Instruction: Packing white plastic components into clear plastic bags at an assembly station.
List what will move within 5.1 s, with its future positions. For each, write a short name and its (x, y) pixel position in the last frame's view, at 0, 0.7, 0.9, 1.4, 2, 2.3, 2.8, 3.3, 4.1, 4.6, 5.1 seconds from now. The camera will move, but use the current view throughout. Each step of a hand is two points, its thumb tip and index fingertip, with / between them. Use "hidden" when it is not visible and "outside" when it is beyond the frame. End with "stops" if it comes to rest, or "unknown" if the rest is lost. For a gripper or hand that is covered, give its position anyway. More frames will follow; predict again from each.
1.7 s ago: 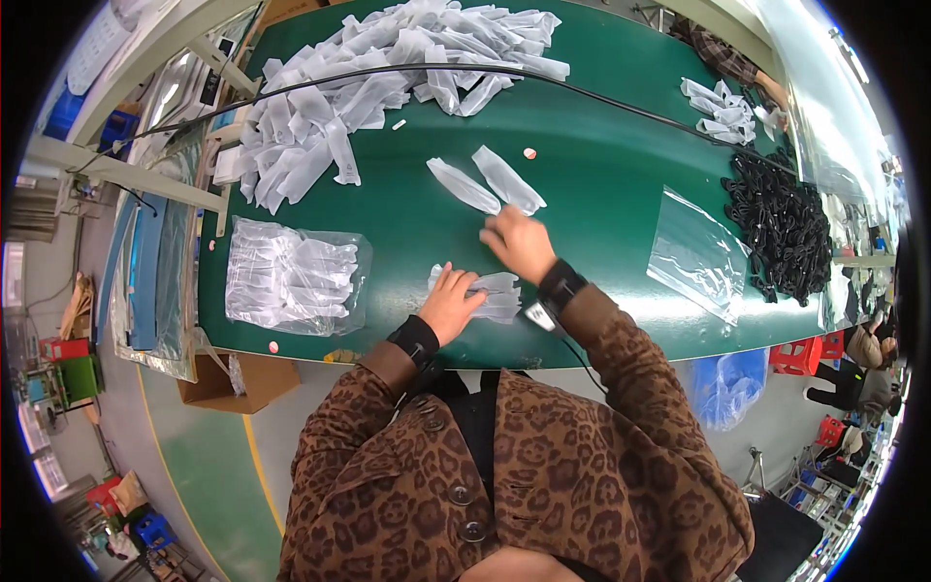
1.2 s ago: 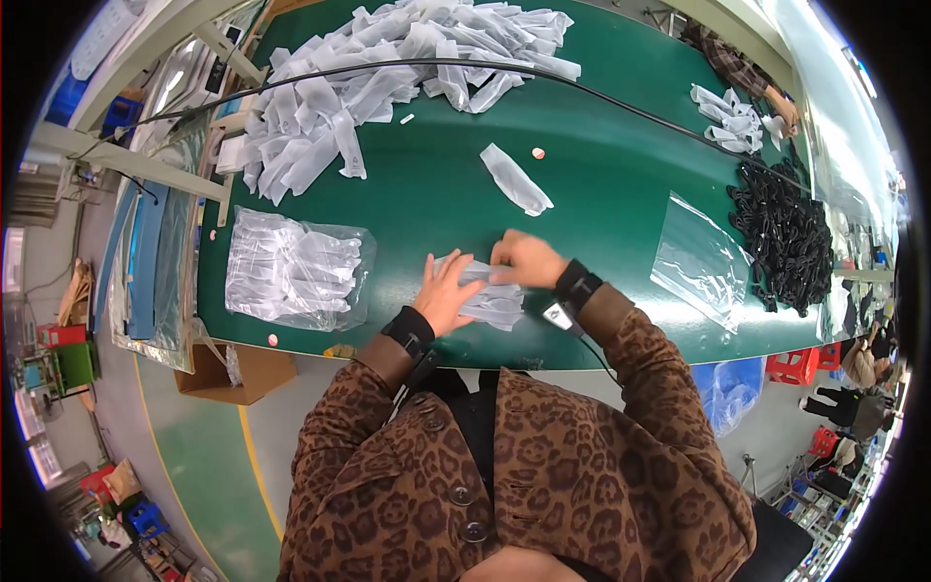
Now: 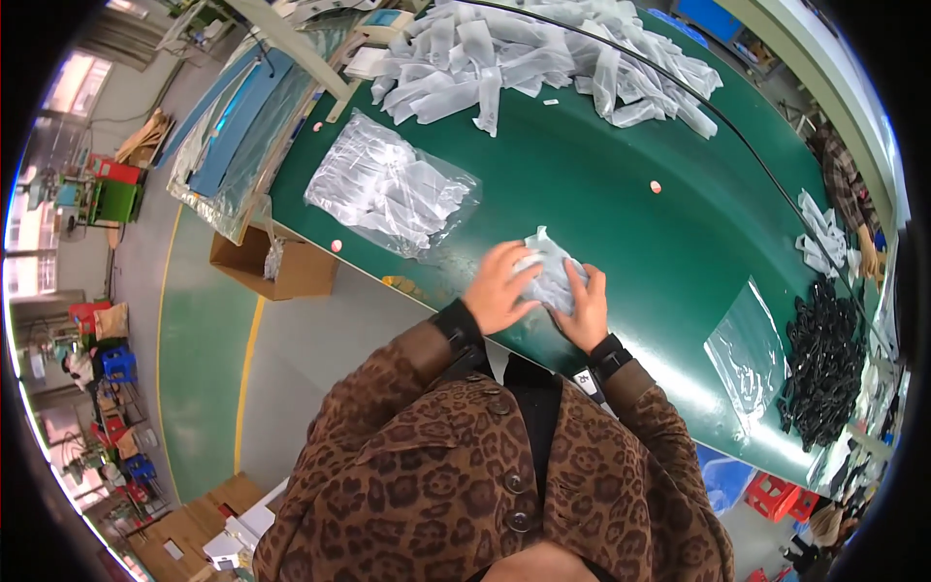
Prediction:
clear plastic bag of white components: (390, 186) (370, 188) (369, 187) (376, 188) (379, 186) (381, 187) (387, 191) (387, 188) (380, 182) stops
stack of white sleeved components: (550, 274) (411, 227) (406, 230) (399, 220) hidden hidden hidden hidden hidden hidden hidden
left hand: (529, 305)/(531, 262) (386, 252)/(384, 255) (377, 249)/(372, 252) (411, 274)/(410, 270) (406, 278)/(401, 274) (402, 271)/(393, 265) (405, 277)/(400, 273) (402, 275)/(399, 273) (401, 268)/(396, 267) (389, 243)/(370, 209) (395, 257)/(373, 214)
right hand: (549, 307)/(568, 260) (416, 253)/(429, 227) (409, 263)/(421, 229) (404, 265)/(399, 224) (388, 263)/(368, 231) (411, 276)/(403, 237) (413, 266)/(424, 244) (419, 243)/(430, 240) (408, 256)/(410, 243) (403, 263)/(396, 246) (415, 89)/(415, 61)

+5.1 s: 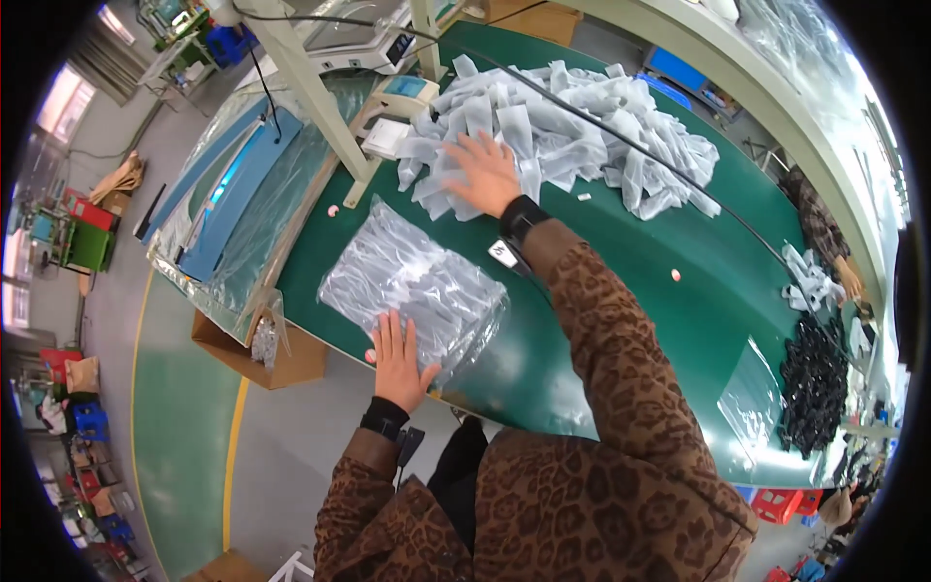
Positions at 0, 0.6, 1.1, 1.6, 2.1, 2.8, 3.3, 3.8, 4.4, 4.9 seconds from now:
loose bunch of white sleeved components: (468, 175) (547, 237) (623, 291) (631, 289) stops
white sleeved component: hidden hidden hidden hidden (578, 400) (584, 434) (584, 426) hidden hidden hidden
white sleeved component: hidden hidden hidden (639, 356) (624, 358) (598, 389) (590, 414) hidden hidden hidden
white sleeved component: hidden hidden hidden hidden hidden (630, 349) (632, 351) (595, 410) hidden hidden
white sleeved component: hidden hidden hidden hidden hidden (596, 341) (596, 341) (596, 341) (600, 370) (596, 394)
left hand: (435, 364)/(410, 320) (482, 405)/(471, 369) (535, 406)/(544, 379) (561, 408)/(574, 388) (562, 397)/(580, 383) (574, 433)/(579, 425) (572, 425)/(587, 415) (570, 429)/(593, 420) (564, 431)/(593, 405) (562, 426)/(594, 405)
right hand: (449, 179)/(450, 147) (530, 274)/(519, 250) (581, 316)/(587, 303) (575, 376)/(575, 369) (637, 349)/(639, 344) (611, 411)/(619, 399) (614, 360)/(625, 352) (607, 382)/(608, 376) (616, 388)/(617, 377) (615, 321)/(619, 301)

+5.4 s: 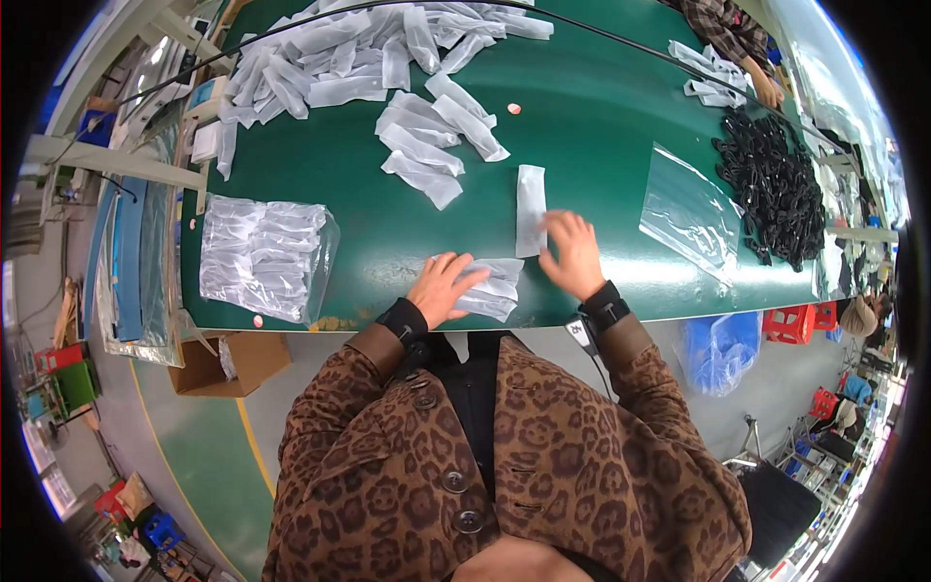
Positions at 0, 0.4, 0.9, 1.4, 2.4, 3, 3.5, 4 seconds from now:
clear plastic bag of white components: (268, 259) (268, 259) (268, 259) (268, 259) (257, 248) stops
white sleeved component: (531, 211) (536, 191) (477, 223) (494, 248) hidden hidden hidden hidden
stack of white sleeved components: (486, 287) (491, 286) (488, 287) (488, 273) (328, 257) (276, 226) hidden hidden
white sleeved component: (422, 179) (422, 179) (422, 179) (422, 179) (422, 179) (422, 179) (424, 167) (396, 220)
left hand: (461, 312)/(483, 271) (466, 308)/(485, 257) (470, 311)/(481, 262) (471, 302)/(480, 250) (301, 276)/(297, 273) (311, 266)/(307, 259) (401, 253)/(400, 239) (395, 237)/(385, 218)
right hand: (549, 245)/(544, 224) (533, 158)/(535, 155) (492, 219)/(496, 204) (507, 276)/(507, 243) (359, 284)/(333, 234) (308, 252)/(286, 216) (399, 166)/(402, 161) (381, 203)/(384, 207)

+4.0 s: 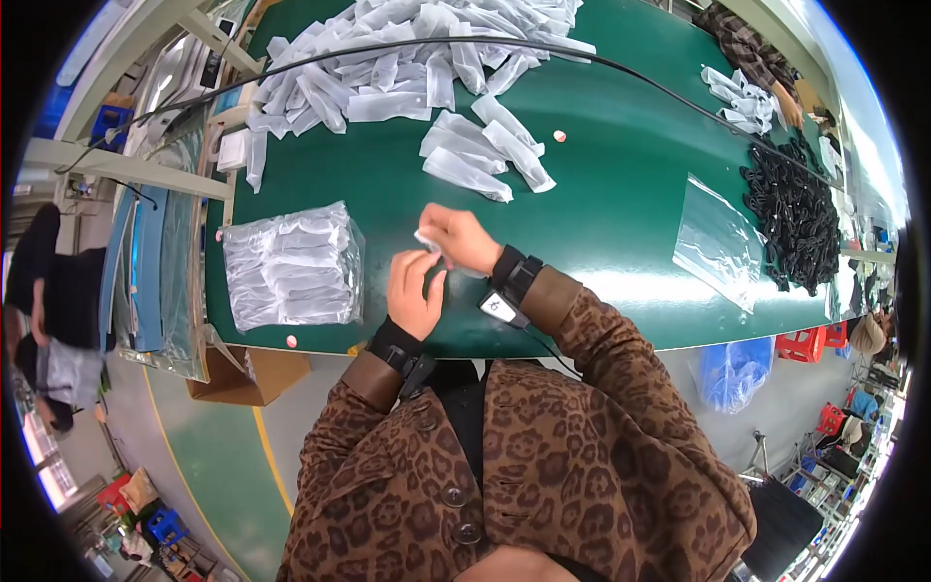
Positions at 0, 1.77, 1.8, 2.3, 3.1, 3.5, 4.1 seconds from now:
white sleeved component: (444, 250) (484, 263) (481, 261) (470, 274) (457, 262) hidden hidden
white sleeved component: (467, 175) (467, 175) (467, 175) (467, 175) (445, 241) hidden hidden
white sleeved component: (519, 156) (519, 156) (519, 156) (519, 156) (519, 156) (491, 211) (467, 253)
stack of white sleeved components: hidden hidden hidden hidden (449, 252) (461, 272) (460, 261)
left hand: (441, 267)/(433, 248) (428, 270)/(419, 253) (427, 273)/(418, 257) (478, 281)/(491, 254) (459, 265)/(457, 258) (463, 281)/(469, 270) (460, 274)/(460, 265)
right hand: (425, 230)/(428, 233) (463, 218)/(472, 213) (459, 219)/(468, 213) (482, 282)/(485, 256) (474, 252)/(473, 240) (484, 205)/(486, 195) (478, 253)/(478, 237)

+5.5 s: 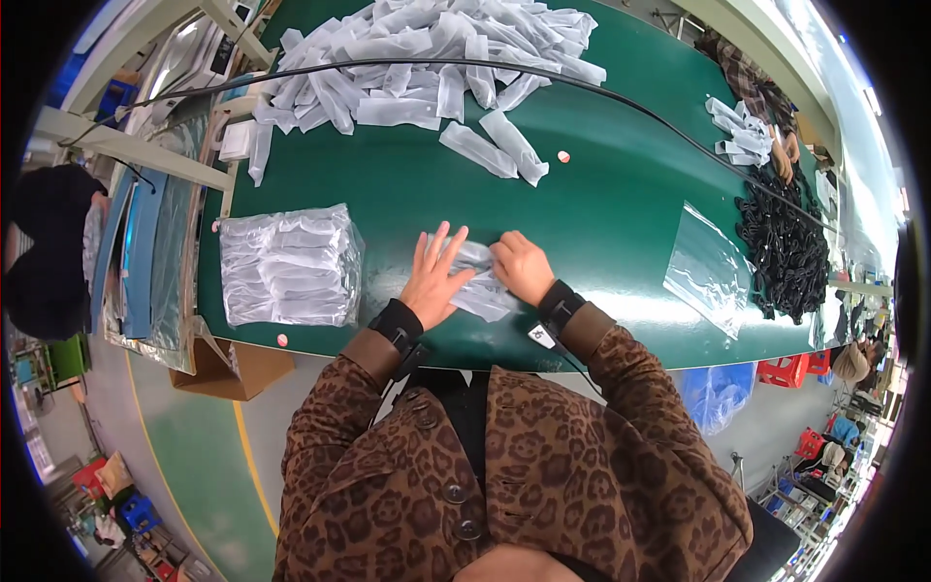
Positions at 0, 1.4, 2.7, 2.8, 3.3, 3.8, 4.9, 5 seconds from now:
clear plastic bag of white components: (291, 268) (291, 268) (291, 268) (291, 268) (291, 268) (281, 264) (268, 290) (268, 288)
stack of white sleeved components: (477, 282) (478, 286) (480, 291) (479, 293) (480, 281) (377, 284) (291, 297) (287, 293)
left hand: (454, 296)/(472, 270) (457, 302)/(469, 273) (476, 309)/(472, 258) (477, 310)/(476, 260) (477, 302)/(468, 256) (345, 304)/(332, 299) (317, 347)/(315, 348) (319, 350)/(316, 351)
right hand: (495, 261)/(497, 254) (484, 251)/(483, 234) (487, 317)/(480, 265) (490, 317)/(482, 270) (490, 304)/(479, 257) (409, 305)/(386, 271) (325, 346)/(296, 314) (314, 346)/(285, 316)

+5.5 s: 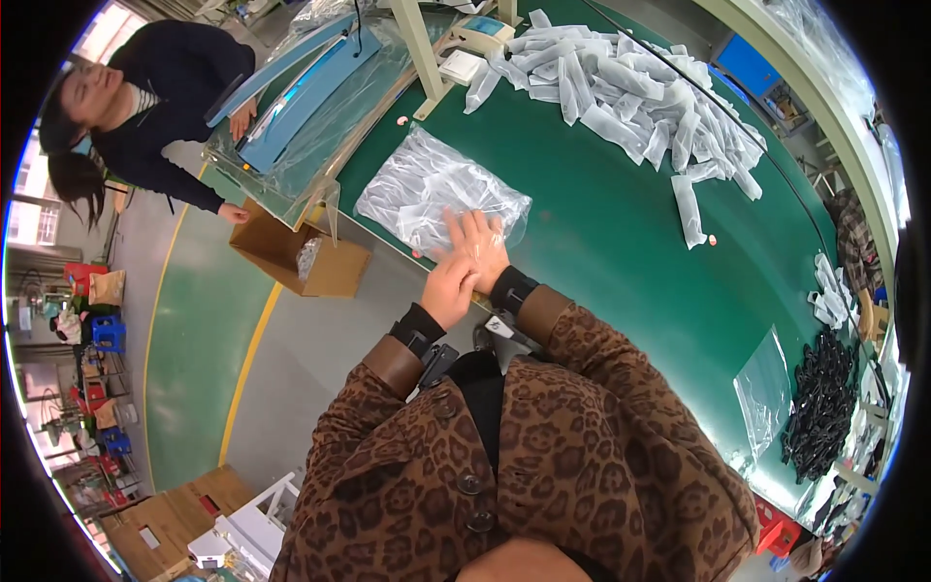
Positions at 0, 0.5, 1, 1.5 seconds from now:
clear plastic bag of white components: (441, 198) (422, 189) (420, 186) (438, 184)
left hand: (480, 279)/(473, 270) (467, 263)/(450, 222) (464, 260)/(456, 221) (457, 257)/(456, 227)
right hand: (447, 247)/(447, 212) (480, 245)/(458, 221) (483, 244)/(474, 222) (485, 228)/(474, 213)

